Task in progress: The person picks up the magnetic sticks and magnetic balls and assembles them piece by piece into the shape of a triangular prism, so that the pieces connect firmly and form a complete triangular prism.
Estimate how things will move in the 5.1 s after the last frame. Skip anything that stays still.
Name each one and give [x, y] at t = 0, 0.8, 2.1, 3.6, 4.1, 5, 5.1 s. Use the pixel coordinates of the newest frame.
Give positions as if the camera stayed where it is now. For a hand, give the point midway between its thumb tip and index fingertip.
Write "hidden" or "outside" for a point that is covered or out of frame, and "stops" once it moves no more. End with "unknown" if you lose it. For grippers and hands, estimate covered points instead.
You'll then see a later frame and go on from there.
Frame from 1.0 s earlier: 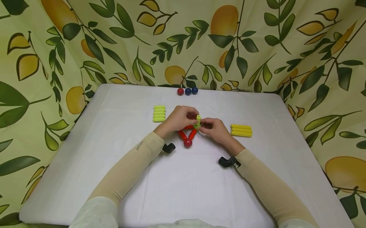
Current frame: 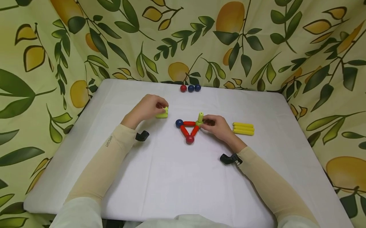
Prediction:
short lime green magnetic stick: [162, 117] [163, 117] [179, 109] [180, 117] stops
left hand: [168, 110] [163, 118] [179, 110] [182, 118] [168, 107] [164, 115] [164, 116]

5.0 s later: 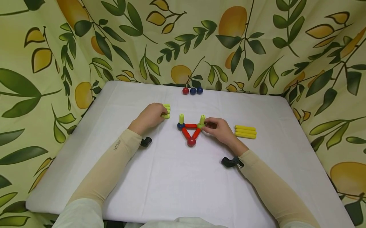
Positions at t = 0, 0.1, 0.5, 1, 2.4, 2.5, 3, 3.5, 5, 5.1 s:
short lime green magnetic stick: [202, 120] [202, 120] [203, 120] [203, 121] [204, 122] [204, 124] [204, 128] stops
short lime green magnetic stick: [182, 119] [182, 119] [182, 118] [185, 112] [187, 111] [189, 111] stops
short lime green magnetic stick: [166, 117] [166, 118] [168, 112] [177, 110] [184, 127] stops
blue magnetic ball: [200, 91] [200, 91] [200, 91] [200, 91] [200, 91] [200, 91] [200, 91] [200, 91] [209, 116] [209, 118]
left hand: [166, 117] [166, 117] [169, 113] [178, 112] [185, 135] [185, 135] [183, 134] stops
right hand: [204, 127] [204, 127] [204, 127] [205, 128] [204, 129] [204, 130] [213, 102] [202, 90] [211, 116] [210, 118]

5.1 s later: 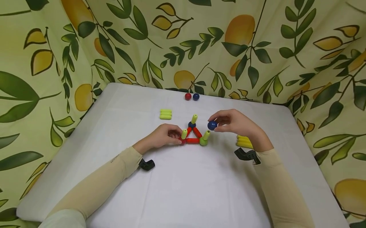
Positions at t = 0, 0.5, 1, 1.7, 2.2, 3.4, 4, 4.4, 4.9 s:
blue magnetic ball: [196, 97] [196, 97] [196, 97] [196, 97] [195, 97] [201, 99] [198, 112] stops
right hand: [214, 126] [211, 129] [211, 129] [208, 92] [198, 94] [204, 99] [201, 111] stops

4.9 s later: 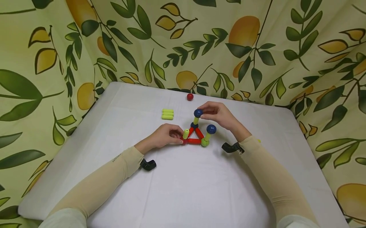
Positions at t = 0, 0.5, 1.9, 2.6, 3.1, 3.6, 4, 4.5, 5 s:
left hand: [185, 140] [185, 140] [183, 133] [191, 92] [194, 92] [194, 97] [195, 92] [191, 92] [190, 102]
right hand: [201, 113] [201, 112] [221, 114] [215, 138] [209, 143] stops

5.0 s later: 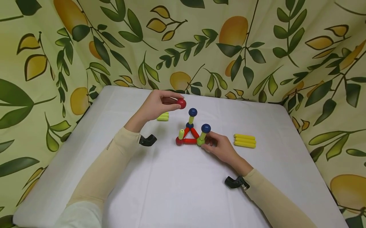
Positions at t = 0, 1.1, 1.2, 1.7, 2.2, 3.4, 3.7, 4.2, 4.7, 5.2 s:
red magnetic ball: [181, 103] [183, 121] [184, 123] [184, 129] stops
left hand: [183, 102] [187, 122] [188, 124] [187, 129] [185, 130] [186, 129] [184, 123] [181, 137] [181, 141] [181, 141]
right hand: [204, 143] [204, 143] [203, 142] [204, 143] [204, 144] [203, 142] [212, 138] [247, 129] [246, 135] [244, 135]

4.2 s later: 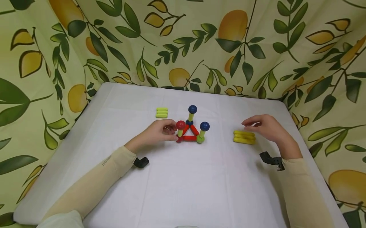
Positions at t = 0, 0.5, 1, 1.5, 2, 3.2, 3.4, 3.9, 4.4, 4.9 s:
long yellow magnetic stick: [244, 133] [242, 132] [240, 131] [239, 129] [234, 118] [192, 118] [192, 122] [192, 131] stops
right hand: [246, 126] [245, 132] [243, 132] [242, 129] [236, 118] [194, 118] [194, 122] [194, 131] stops

